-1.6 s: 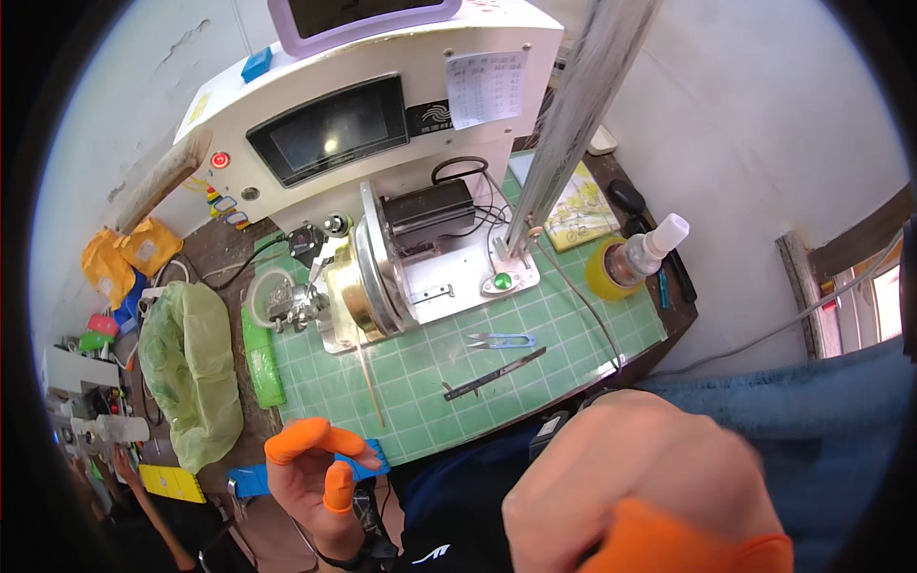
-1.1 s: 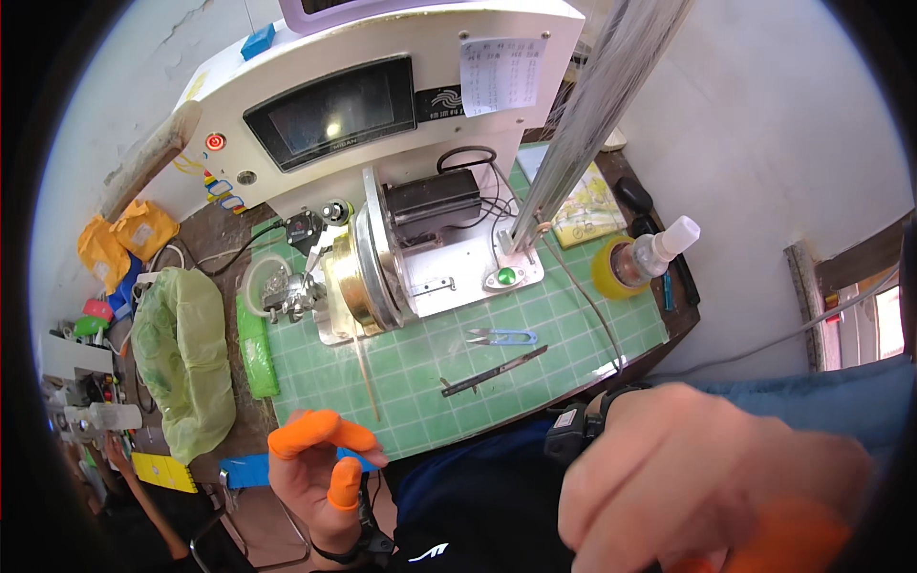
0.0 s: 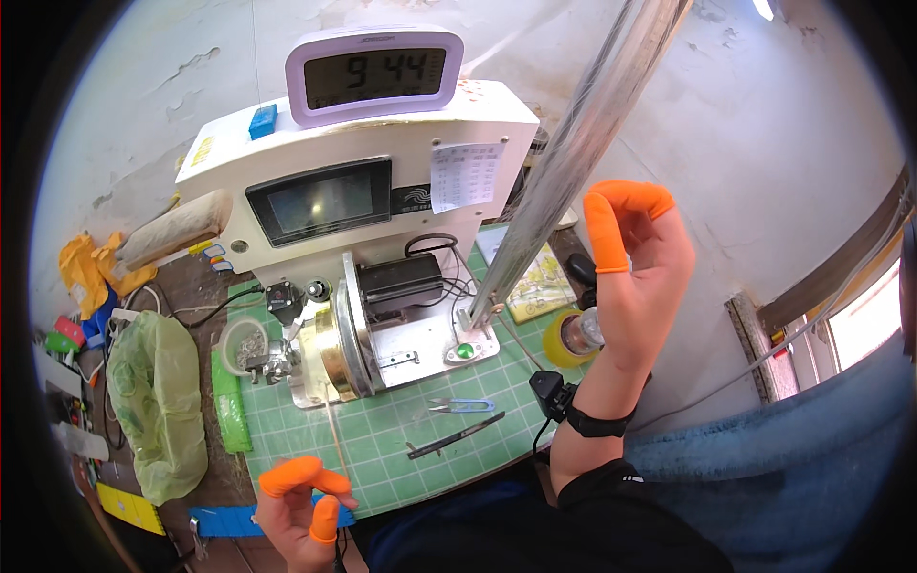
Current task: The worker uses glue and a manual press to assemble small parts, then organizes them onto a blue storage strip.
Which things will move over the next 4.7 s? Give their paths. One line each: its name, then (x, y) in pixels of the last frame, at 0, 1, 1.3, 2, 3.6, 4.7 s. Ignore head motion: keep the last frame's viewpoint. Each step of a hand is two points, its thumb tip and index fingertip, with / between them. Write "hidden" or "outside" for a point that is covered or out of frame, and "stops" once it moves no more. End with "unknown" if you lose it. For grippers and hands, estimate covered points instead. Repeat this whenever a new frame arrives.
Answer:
left hand: (331, 500)/(301, 457) (332, 495)/(306, 455) (333, 494)/(308, 452) (345, 476)/(340, 457) (237, 389)/(231, 372) (242, 377)/(240, 358)
right hand: (586, 207)/(603, 194) (597, 203)/(609, 196) (593, 243)/(605, 236) (412, 565)/(400, 550) (422, 333)/(414, 315) (498, 298)/(490, 289)

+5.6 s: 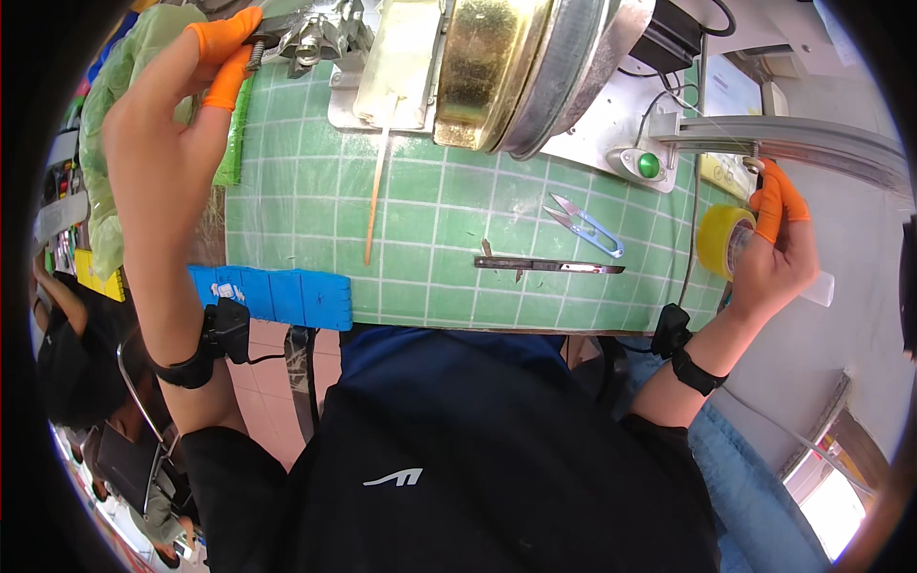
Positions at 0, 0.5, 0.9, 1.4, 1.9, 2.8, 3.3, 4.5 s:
thin wooden stick: (377, 193) (377, 193) (377, 193) (377, 193) (377, 193) (377, 193) (377, 193) (410, 143)
left hand: (221, 66)/(235, 23) (263, 30)/(262, 10) (158, 174)/(161, 141) (273, 20)/outside unknown
right hand: (766, 188)/(769, 167) (735, 180)/(731, 151) (852, 312)/(849, 255) (361, 102)/(379, 46) (404, 34)/(402, 17) (381, 51)/(378, 38) outside (398, 176)/(385, 140)

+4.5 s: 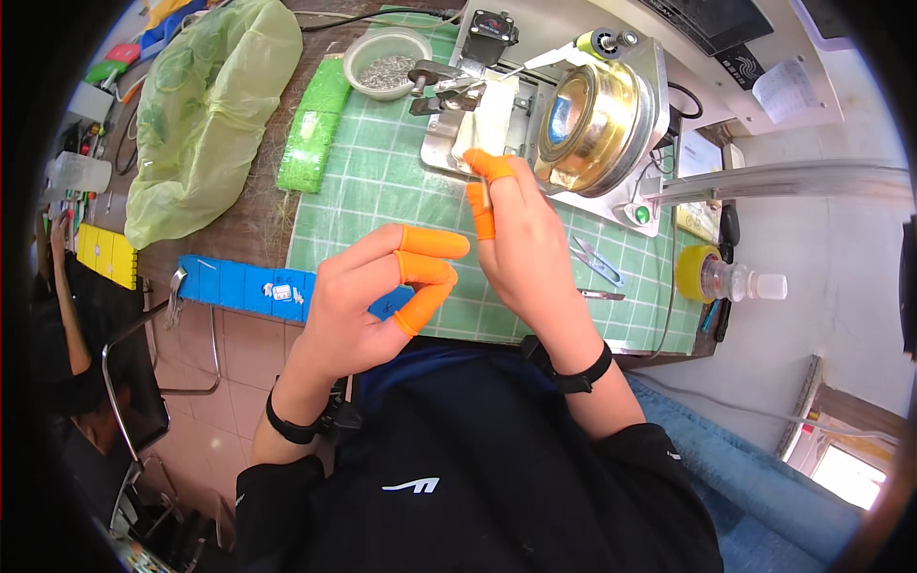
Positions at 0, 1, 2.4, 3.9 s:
thin wooden stick: (486, 186) (513, 231) (474, 221) (474, 221)
left hand: (441, 286)/(444, 274) (443, 269)/(442, 254) (344, 48)/(359, 35) (384, 46)/(401, 30)
right hand: (475, 210)/(474, 180) (496, 267)/(508, 211) (668, 271)/(645, 254) (675, 267)/(660, 250)

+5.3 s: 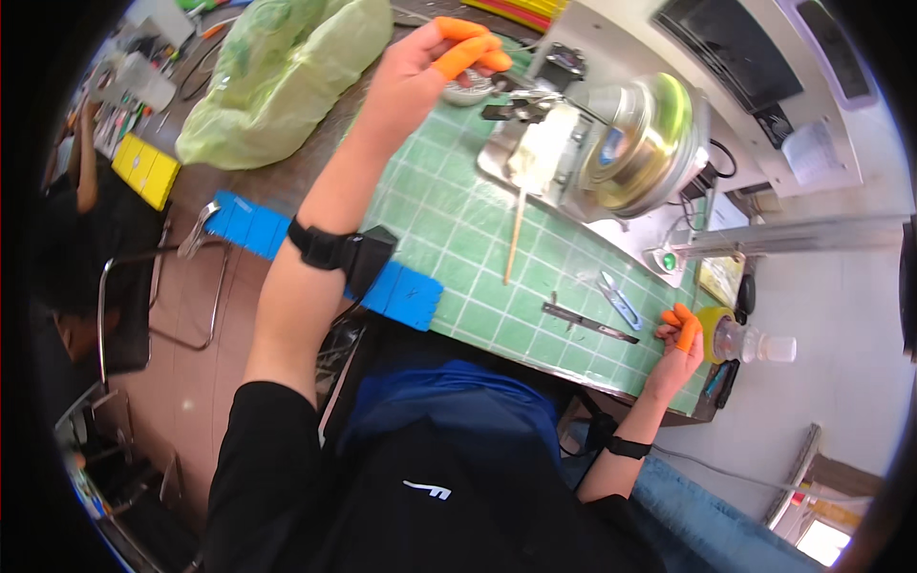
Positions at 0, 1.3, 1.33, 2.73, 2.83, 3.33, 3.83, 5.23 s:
blue thread snips: (618, 301) (618, 301) (618, 301) (618, 301) (618, 301) (618, 301) (618, 301) (561, 174)
left hand: (474, 47)/(493, 40) (475, 45)/(493, 40) (476, 45)/(494, 40) (478, 52)/(494, 46) (484, 50)/(499, 43) (449, 39)/(470, 29) (484, 57)/(500, 47) (558, 103)/(559, 91)
right hand: (692, 323)/(681, 308) (687, 323)/(676, 307) (687, 323)/(677, 308) (686, 325)/(675, 310) (689, 326)/(679, 311) (683, 324)/(676, 306) (670, 324)/(665, 307) (586, 163)/(544, 157)

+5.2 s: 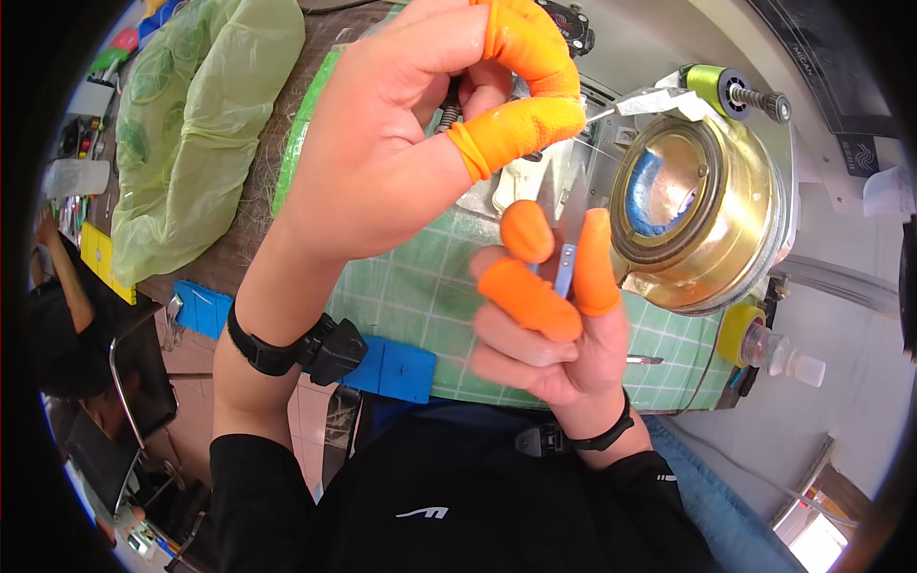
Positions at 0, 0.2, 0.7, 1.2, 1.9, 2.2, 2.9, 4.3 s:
blue thread snips: (565, 246) (568, 226) (566, 214) (622, 365) (630, 336) stops
left hand: (552, 126)/(552, 106) (550, 125)/(549, 105) (556, 126)/(553, 104) (445, 9)/outside (318, 131)/(318, 44) (467, 139)/(509, 76) (465, 165)/(511, 130) (502, 171)/(526, 148)
right hand: (601, 208)/(535, 239) (600, 196)/(552, 219) (597, 183)/(548, 199) (637, 353)/(597, 350) (599, 346)/(614, 314) (526, 249)/(520, 173) (563, 135)/(551, 126) (807, 368)/(820, 370)

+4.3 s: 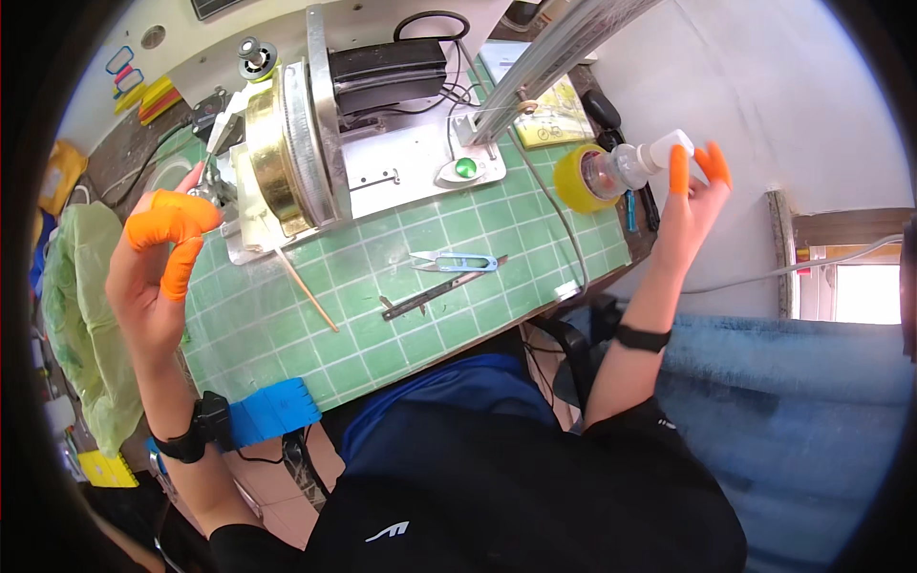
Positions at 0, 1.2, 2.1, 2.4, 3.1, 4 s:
dark metal tweezers: (443, 288) (443, 288) (443, 288) (443, 288) (447, 289) (289, 136)
white glue bottle with needle tip: (666, 152) (336, 66) (749, 153) (697, 152) (645, 168) (645, 168)
left hand: (199, 237)/(197, 216) (230, 245)/(215, 217) (206, 251)/(197, 238) (209, 243)/(200, 232) (223, 229)/(217, 220) (215, 237)/(207, 222)
right hand: (679, 156)/(699, 148) (308, 78)/(335, 4) (781, 159)/(767, 145) (688, 142)/(696, 144) (466, 302)/(449, 286) (276, 122)/(296, 85)

